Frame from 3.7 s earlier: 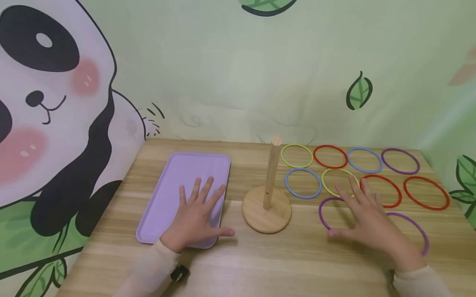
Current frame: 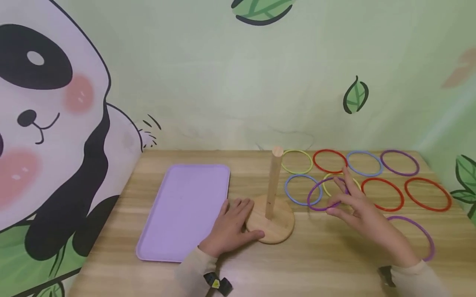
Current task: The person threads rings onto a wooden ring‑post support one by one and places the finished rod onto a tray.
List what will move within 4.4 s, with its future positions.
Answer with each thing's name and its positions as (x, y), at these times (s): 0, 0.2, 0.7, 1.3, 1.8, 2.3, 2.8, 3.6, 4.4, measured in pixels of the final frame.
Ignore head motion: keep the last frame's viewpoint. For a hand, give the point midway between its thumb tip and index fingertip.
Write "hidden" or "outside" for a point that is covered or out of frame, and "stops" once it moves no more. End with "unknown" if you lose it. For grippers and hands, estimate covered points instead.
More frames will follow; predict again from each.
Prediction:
purple plastic ring: (327, 194) (319, 195) (325, 212) (300, 223) (299, 220) (298, 220) (306, 204) (325, 157) (314, 143)
right hand: (319, 207) (313, 209) (316, 212) (299, 234) (302, 238) (304, 233) (309, 214) (332, 176) (323, 162)

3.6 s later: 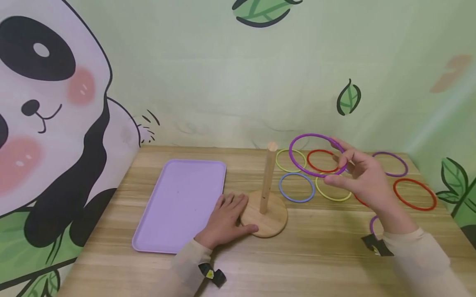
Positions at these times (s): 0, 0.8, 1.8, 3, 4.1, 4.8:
purple plastic ring: (318, 155) (307, 140) (276, 155) (272, 187) (268, 204) (265, 209)
right hand: (324, 173) (315, 159) (287, 174) (277, 204) (274, 216) (272, 220)

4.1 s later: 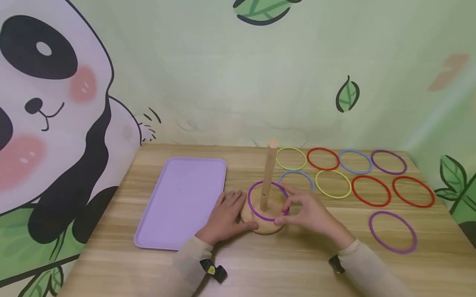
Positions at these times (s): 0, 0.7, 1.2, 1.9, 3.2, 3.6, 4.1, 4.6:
right hand: (274, 213) (272, 217) (270, 218) (263, 204) (295, 201) (297, 206) (295, 201) (296, 197)

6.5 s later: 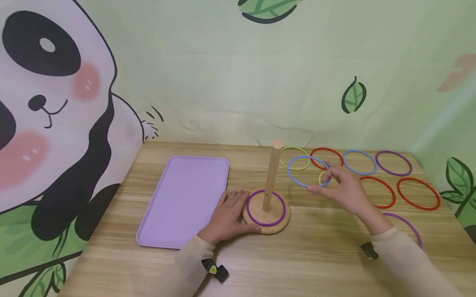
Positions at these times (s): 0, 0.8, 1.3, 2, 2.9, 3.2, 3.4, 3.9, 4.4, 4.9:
blue plastic ring: (309, 172) (314, 161) (319, 148) (314, 133) (292, 137) (287, 142) (281, 149) (277, 156) (277, 165) (274, 174)
right hand: (308, 184) (316, 176) (323, 163) (319, 152) (301, 154) (296, 159) (291, 165) (286, 172) (285, 181) (281, 189)

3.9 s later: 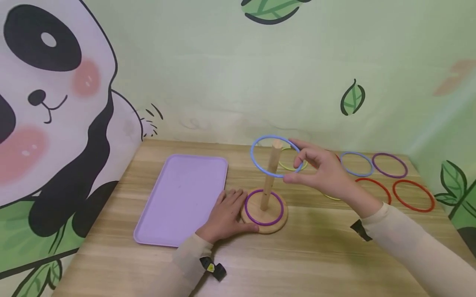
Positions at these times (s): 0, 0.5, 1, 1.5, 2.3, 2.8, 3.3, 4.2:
blue plastic ring: (277, 156) (276, 165) (273, 174) (271, 183) (270, 193) (268, 196) (267, 200) (265, 206)
right hand: (285, 172) (284, 181) (280, 189) (277, 196) (274, 204) (272, 206) (270, 209) (265, 205)

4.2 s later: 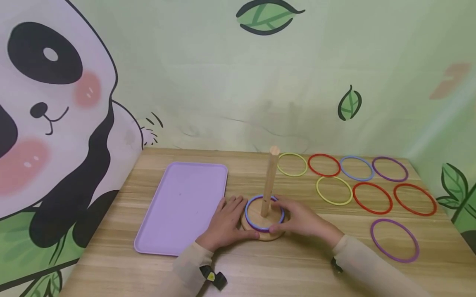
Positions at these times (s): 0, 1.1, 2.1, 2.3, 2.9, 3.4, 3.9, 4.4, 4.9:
yellow plastic ring: (334, 191) (334, 190) (317, 206) (318, 206) (315, 199) (314, 192) (314, 186) (315, 175) (314, 167)
right hand: (265, 211) (311, 196) (313, 217) (313, 218) (310, 206) (311, 199) (312, 196) (317, 185) (317, 178)

